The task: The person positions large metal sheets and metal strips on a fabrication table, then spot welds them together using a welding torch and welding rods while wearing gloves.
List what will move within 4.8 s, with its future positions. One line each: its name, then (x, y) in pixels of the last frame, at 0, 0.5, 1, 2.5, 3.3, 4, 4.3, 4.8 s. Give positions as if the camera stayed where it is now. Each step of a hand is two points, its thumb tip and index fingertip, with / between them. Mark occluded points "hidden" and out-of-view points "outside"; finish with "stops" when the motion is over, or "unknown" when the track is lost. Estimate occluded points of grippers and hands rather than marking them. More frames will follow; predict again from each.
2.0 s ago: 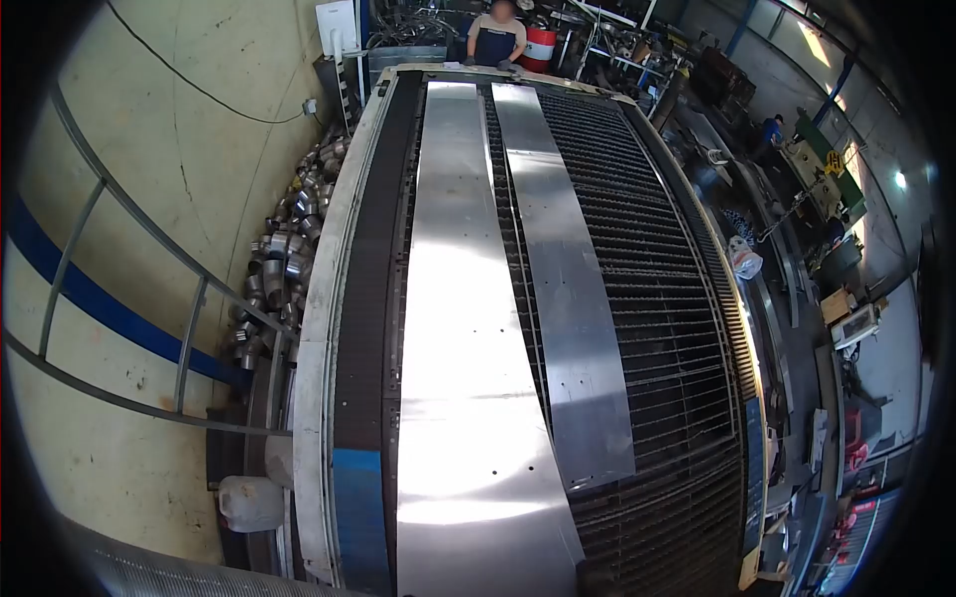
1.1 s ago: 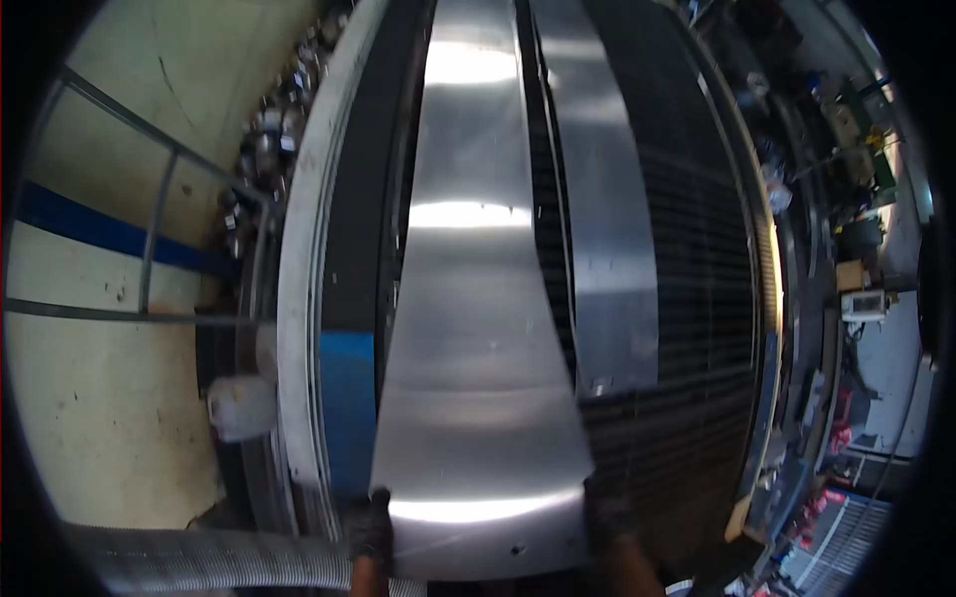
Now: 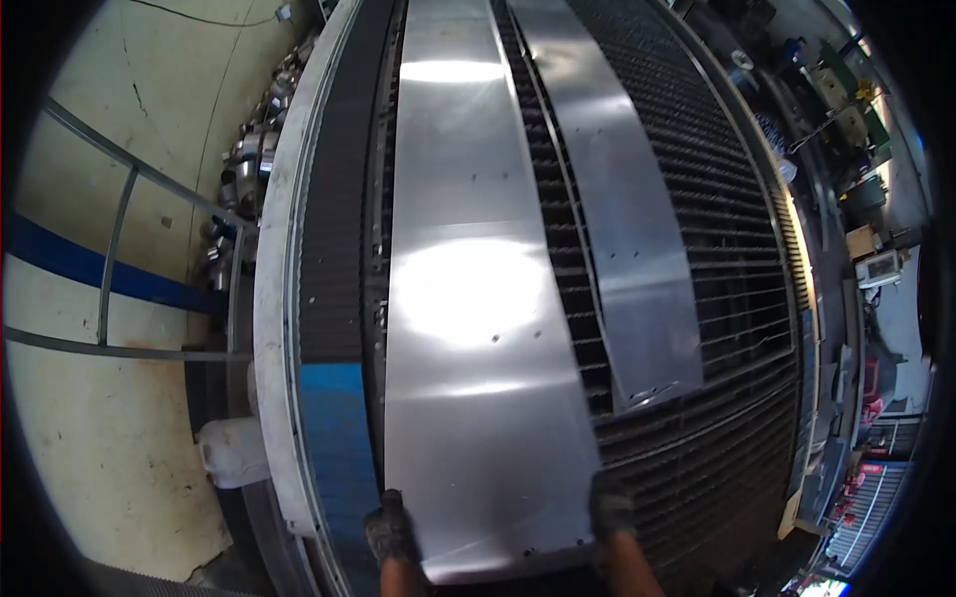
wide long metal sheet: (471, 269) (482, 294) (488, 385) (802, 278) stops
left hand: (390, 498)/(396, 515) (397, 480)/(401, 495) (413, 463)/(406, 474) (557, 482)/(546, 488) (721, 269)/(709, 265) (735, 280)/(725, 275) (735, 257)/(724, 251) (747, 273)/(737, 268)
right hand: (593, 497)/(595, 494) (585, 475)/(583, 475) (574, 458)/(572, 450) (733, 497)/(728, 498) (739, 411)/(732, 415) (741, 407)/(733, 414) (758, 381)/(747, 394) (765, 356)/(759, 364)

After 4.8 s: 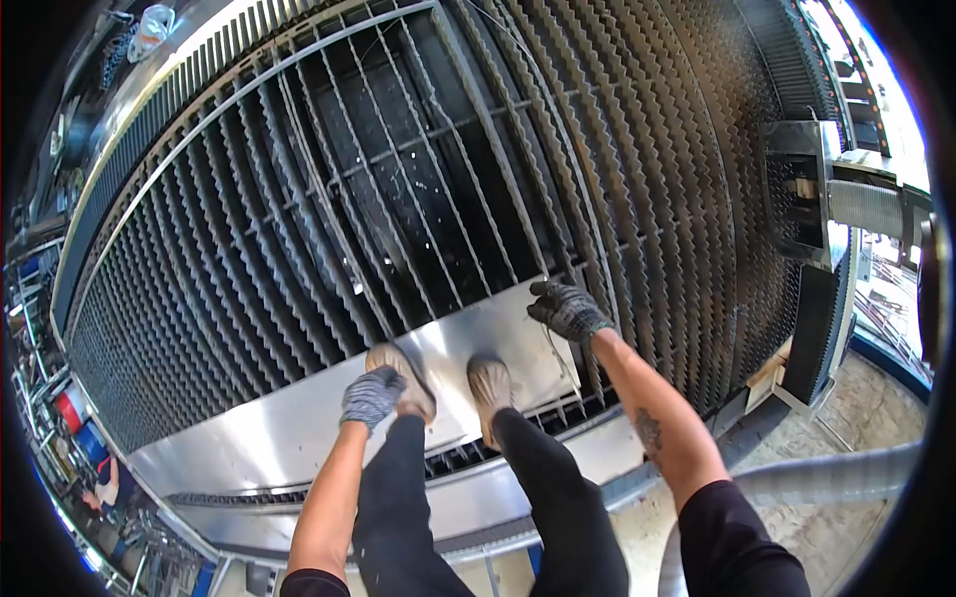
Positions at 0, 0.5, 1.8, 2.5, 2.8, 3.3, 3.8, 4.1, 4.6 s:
long thin metal strip: (433, 7) (433, 48) (434, 183) (620, 221) (525, 143) (565, 152) (574, 150) (523, 155) (551, 168)
left hand: (402, 378)/(395, 376) (444, 251)/(441, 243) (515, 289)/(513, 266) (634, 186)/(642, 195) (554, 225)/(548, 244) (604, 215)/(607, 229) (609, 245)/(605, 253) (436, 373)/(418, 363) (333, 366)/(324, 368)
right hand: (532, 308)/(536, 286) (505, 178)/(512, 170) (501, 298)/(512, 300) (595, 234)/(590, 234) (521, 275)/(522, 278) (553, 271)/(556, 267) (570, 258)/(572, 259) (475, 289)/(478, 292) (630, 255)/(619, 269)

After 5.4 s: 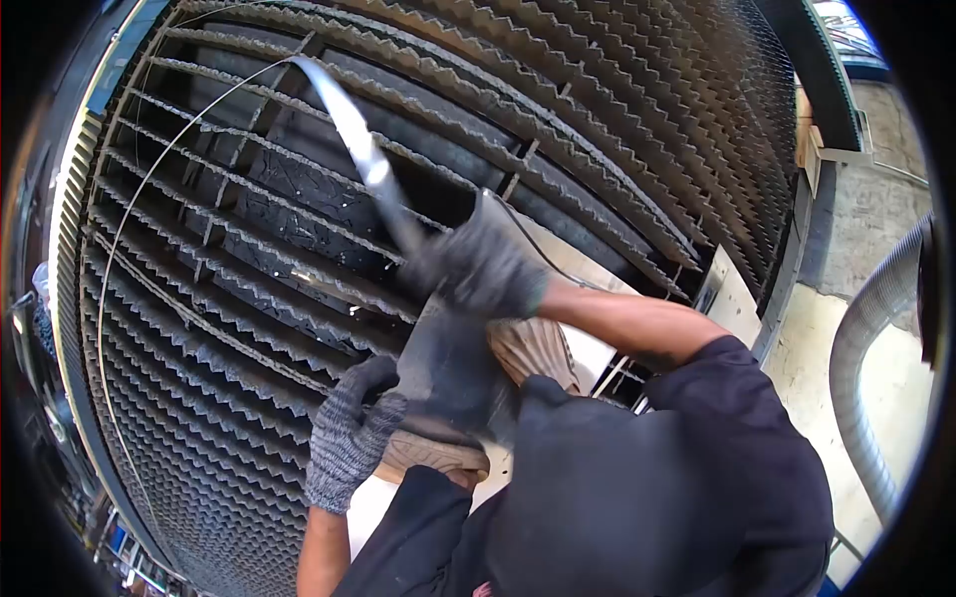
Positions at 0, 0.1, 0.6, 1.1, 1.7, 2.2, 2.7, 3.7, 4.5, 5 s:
long thin metal strip: (306, 63) (333, 49) (265, 72) (285, 116) (247, 100) (273, 140) (268, 114) (198, 116) (224, 113) (187, 118)
left hand: (396, 397)/(383, 365) (370, 405)/(367, 386) (336, 436)/(342, 431) (310, 384)/(327, 378) (306, 407)/(318, 403) (301, 410)/(314, 404) (288, 398)/(298, 392) (283, 381)/(299, 374) (325, 387)/(298, 321) (423, 357)/(407, 344)
right hand: (425, 280)/(426, 274) (476, 203)/(477, 184) (546, 73)/(546, 87) (444, 314)/(450, 309) (545, 72)/(550, 61) (449, 337)/(442, 325) (577, 65)/(590, 47) (461, 306)/(432, 270) (479, 204)/(491, 199) (470, 337)/(460, 323)

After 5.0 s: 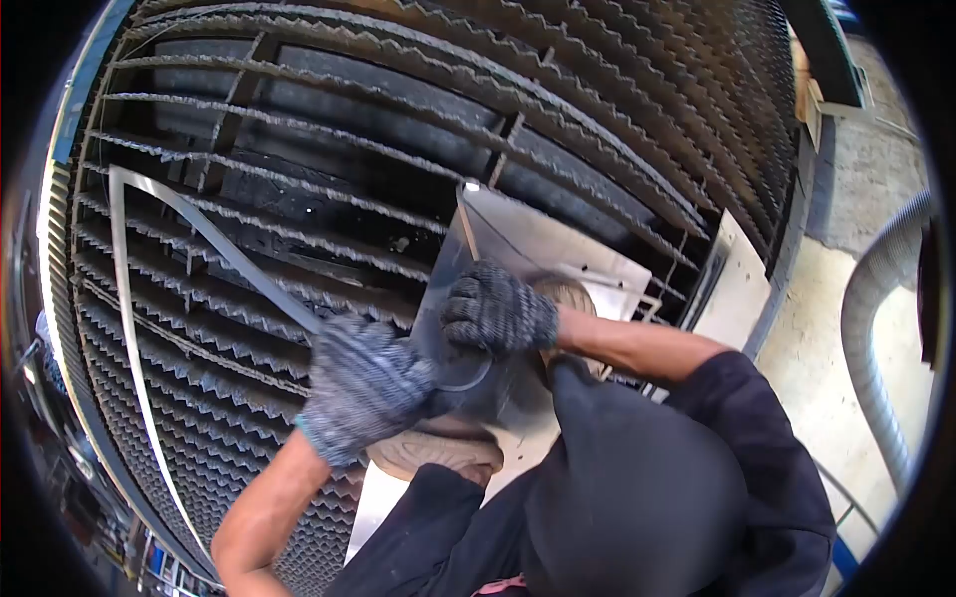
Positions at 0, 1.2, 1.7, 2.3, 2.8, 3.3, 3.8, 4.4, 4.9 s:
long thin metal strip: (127, 176) (133, 166) (228, 112) (198, 155) (151, 153) (154, 218) (201, 126) (147, 177) (190, 120)
left hand: (418, 384)/(399, 373) (507, 303)/(512, 259) (558, 113)/(542, 110) (562, 126)/(540, 106) (556, 266)/(552, 253) (553, 120)/(549, 127) (543, 79)/(527, 85) (531, 263)/(524, 249) (533, 160)/(530, 149)
right hand: (468, 347)/(456, 331) (460, 352)/(453, 332) (527, 50)/(532, 43) (522, 99)/(503, 79) (515, 291)/(507, 268) (556, 86)/(554, 62) (507, 44)/(500, 33) (500, 355)/(497, 331) (523, 181)/(519, 147)

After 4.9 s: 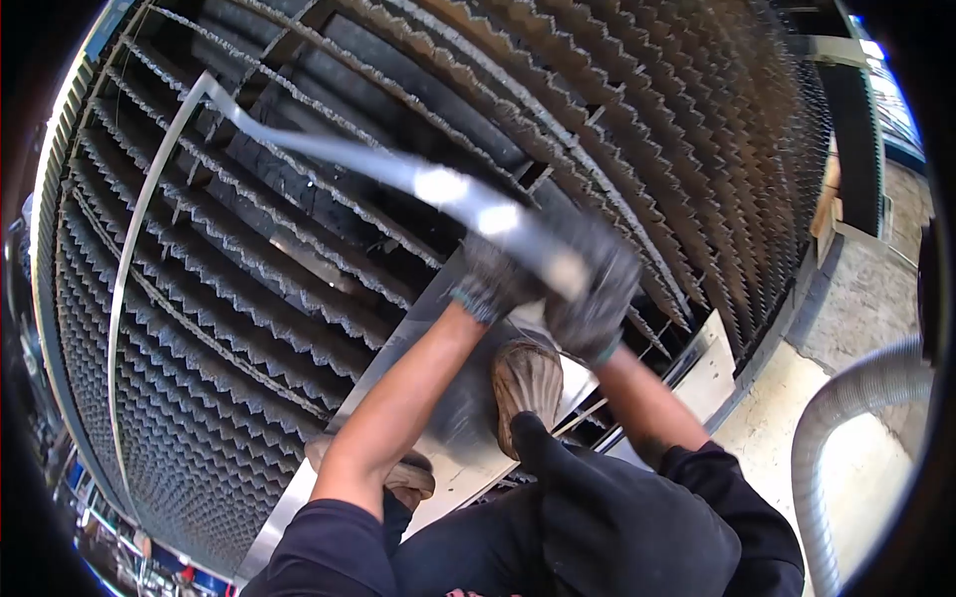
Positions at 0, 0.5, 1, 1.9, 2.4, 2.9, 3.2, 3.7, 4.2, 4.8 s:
long thin metal strip: (209, 82) (204, 94) (138, 194) (140, 427) stops
left hand: (555, 239)/(554, 224) (549, 135)/(537, 122) (509, 213)/(489, 187) outside outside outside outside unknown
right hand: (538, 262)/(546, 226) (550, 54)/(563, 47) (576, 67)/(550, 58) unknown

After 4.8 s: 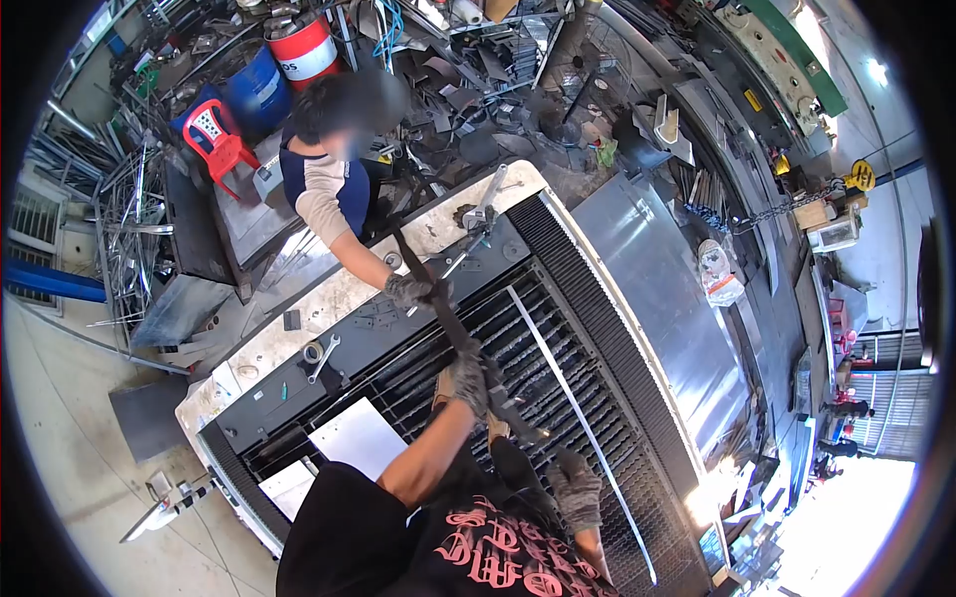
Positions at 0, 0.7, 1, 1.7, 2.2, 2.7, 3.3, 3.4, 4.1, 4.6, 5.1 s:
welding torch with black sleeved cable: (490, 391) outside hidden hidden hidden hidden hidden outside outside outside outside
left hand: (475, 339)/(482, 354) (483, 370)/(474, 352) (539, 422)/(551, 364) (607, 572)/(602, 565) outside outside outside outside outside outside outside
right hand: (552, 470)/(562, 452) outside unknown

